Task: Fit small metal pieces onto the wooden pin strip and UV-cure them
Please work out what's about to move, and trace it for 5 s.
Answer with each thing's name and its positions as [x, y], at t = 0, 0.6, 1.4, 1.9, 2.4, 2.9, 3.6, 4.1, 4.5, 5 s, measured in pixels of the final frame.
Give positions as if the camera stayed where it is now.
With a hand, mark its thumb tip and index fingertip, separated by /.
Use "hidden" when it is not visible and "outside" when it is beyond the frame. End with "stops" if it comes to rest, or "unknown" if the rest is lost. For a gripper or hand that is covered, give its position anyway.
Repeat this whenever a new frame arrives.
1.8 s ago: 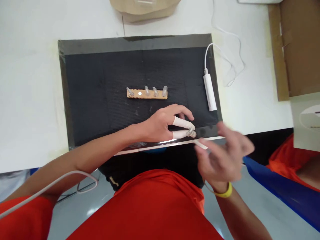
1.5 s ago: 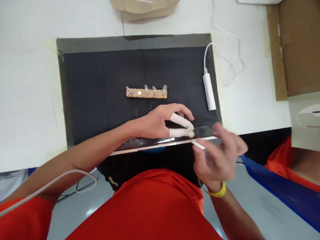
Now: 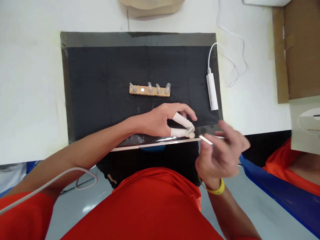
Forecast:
small white nail file: [206, 140] [193, 145] [195, 143] [210, 137] [219, 129] [207, 127] [195, 133] [204, 126] [193, 135] [199, 130]
small metal stand with clear nail tip: [191, 133] [190, 133] [190, 133] [191, 132] [191, 129] [191, 127] stops
left hand: [188, 134]/[192, 135] [188, 134]/[193, 134] [188, 134]/[193, 135] [188, 133]/[192, 134] [189, 125]/[189, 124] [190, 123]/[190, 123] stops
right hand: [201, 141]/[201, 136] [195, 139]/[193, 135] [194, 140]/[193, 137] [203, 140]/[203, 136] [207, 130]/[209, 128] [202, 130]/[203, 127] [195, 130]/[196, 128] [199, 128]/[200, 127] [194, 131]/[195, 129] [198, 130]/[197, 126]

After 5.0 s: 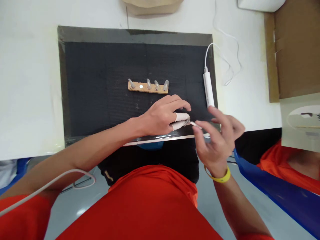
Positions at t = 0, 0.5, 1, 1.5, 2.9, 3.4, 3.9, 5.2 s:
small white nail file: [196, 125] [201, 121] [195, 126] [196, 140] [209, 134] [205, 137] [212, 127] [214, 120]
small metal stand with clear nail tip: [187, 122] [187, 122] [187, 122] [187, 127] [192, 135] [192, 129] [190, 130] [188, 120]
left hand: [185, 119]/[186, 119] [186, 119]/[185, 119] [185, 119]/[187, 120] [186, 127]/[189, 127] [188, 135]/[194, 137] [187, 129]/[194, 130] [187, 129]/[193, 131] [184, 116]/[187, 116]
right hand: [195, 126]/[194, 122] [195, 124]/[197, 123] [194, 126]/[194, 124] [196, 136]/[196, 132] [201, 138]/[200, 133] [201, 138]/[199, 133] [207, 130]/[205, 123] [208, 125]/[207, 119]

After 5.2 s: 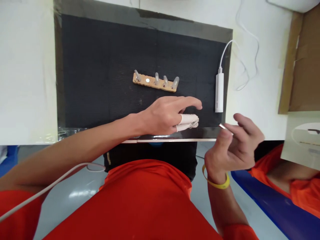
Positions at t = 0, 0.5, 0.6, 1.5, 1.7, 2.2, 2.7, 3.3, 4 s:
small white nail file: [226, 129] [214, 128] [211, 131] [222, 127] [215, 124] [205, 123] [203, 124] [202, 125] [200, 125]
small metal stand with clear nail tip: [194, 123] [196, 123] [195, 121] [170, 107] [140, 84] [148, 81] [148, 80] [146, 78] [146, 78]
left hand: [192, 119]/[194, 119] [191, 119]/[194, 120] [191, 117]/[194, 120] [169, 108]/[171, 107] [140, 83]/[144, 82] [146, 79]/[146, 83] [147, 79]/[146, 81] [142, 77]/[149, 70] [139, 83]/[136, 62]
right hand: [217, 132]/[217, 126] [209, 130]/[208, 124] [209, 133]/[206, 128] [220, 125]/[221, 121] [213, 125]/[213, 121] [204, 124]/[204, 120] [202, 125]/[202, 121] [201, 126]/[200, 123] [199, 126]/[197, 123]

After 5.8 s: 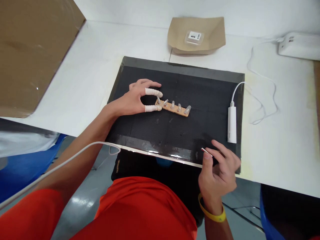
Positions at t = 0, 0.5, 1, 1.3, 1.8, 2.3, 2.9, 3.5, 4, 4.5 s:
small white nail file: [206, 152] [205, 152] [204, 152] [203, 151] [203, 151] [211, 151] [202, 81] [199, 89] [198, 90] [195, 91]
left hand: [160, 108]/[162, 99] [162, 111]/[165, 101] [165, 111]/[162, 105] [166, 111]/[162, 105] [163, 111]/[167, 96] [158, 114]/[158, 103] [160, 119]/[159, 103] [150, 104]/[150, 97] [153, 115]/[152, 106] [155, 117]/[152, 106]
right hand: [205, 152]/[204, 150] [204, 151]/[203, 149] [203, 151]/[202, 149] [202, 151]/[201, 148] [202, 151]/[201, 148] [211, 151]/[209, 148] [205, 80]/[203, 81] [203, 88]/[200, 87] [202, 90]/[199, 90] [199, 89]/[197, 90]

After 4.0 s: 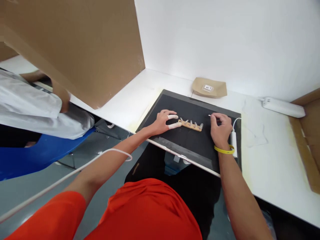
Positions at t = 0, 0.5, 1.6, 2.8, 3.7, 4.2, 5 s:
left hand: [178, 125]/[178, 119] [178, 127]/[177, 120] [180, 123]/[181, 117] [180, 124]/[184, 117] [179, 124]/[186, 112] [185, 126]/[191, 118] [185, 125]/[189, 120]

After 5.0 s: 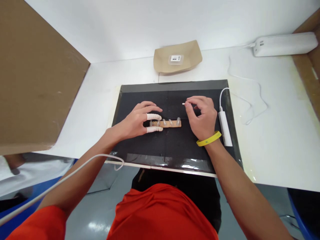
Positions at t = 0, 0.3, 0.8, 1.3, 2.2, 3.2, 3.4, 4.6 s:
left hand: [159, 128]/[162, 121] [159, 127]/[163, 121] [159, 134]/[162, 117] [159, 128]/[158, 123] [160, 132]/[160, 116] [161, 125]/[162, 123] [161, 125]/[163, 122] [167, 129]/[164, 119]

